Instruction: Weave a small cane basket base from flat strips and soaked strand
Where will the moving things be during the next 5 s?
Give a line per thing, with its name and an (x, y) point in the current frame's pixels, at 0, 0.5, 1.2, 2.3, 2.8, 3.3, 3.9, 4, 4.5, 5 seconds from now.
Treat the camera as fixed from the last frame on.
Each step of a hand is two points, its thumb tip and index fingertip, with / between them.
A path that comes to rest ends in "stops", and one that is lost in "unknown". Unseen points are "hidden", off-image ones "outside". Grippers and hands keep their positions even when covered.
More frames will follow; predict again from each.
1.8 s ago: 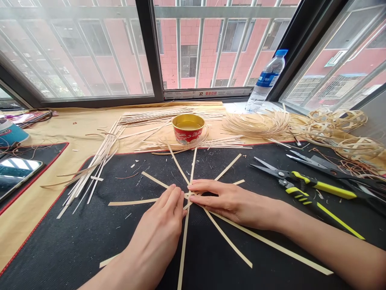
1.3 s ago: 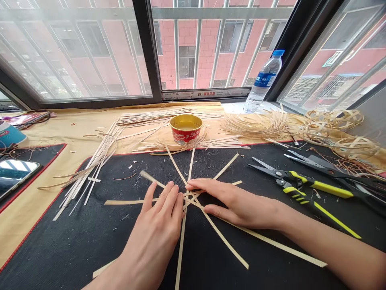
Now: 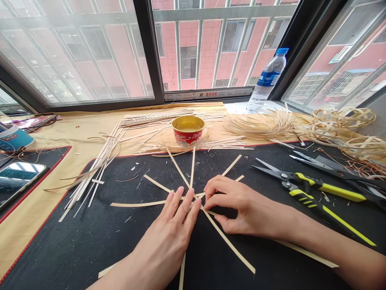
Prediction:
left hand: (178, 229)/(201, 202) (181, 231)/(201, 203) (189, 233)/(197, 209) (174, 222)/(188, 201) unknown
right hand: (215, 212)/(208, 216) (214, 212)/(202, 214) (216, 213)/(211, 217) (214, 202)/(190, 196) (215, 203)/(188, 193) (202, 213)/(191, 209) (201, 221)/(186, 217) stops

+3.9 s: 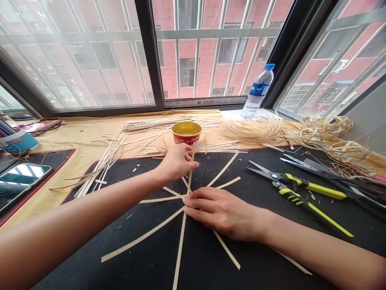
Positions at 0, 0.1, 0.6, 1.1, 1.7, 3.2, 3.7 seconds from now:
left hand: (199, 165)/(197, 157) (197, 166)/(194, 168) (185, 162)/(181, 160) (198, 162)/(193, 162) (192, 161)/(191, 163) (178, 155)/(177, 160) (191, 169)/(188, 177)

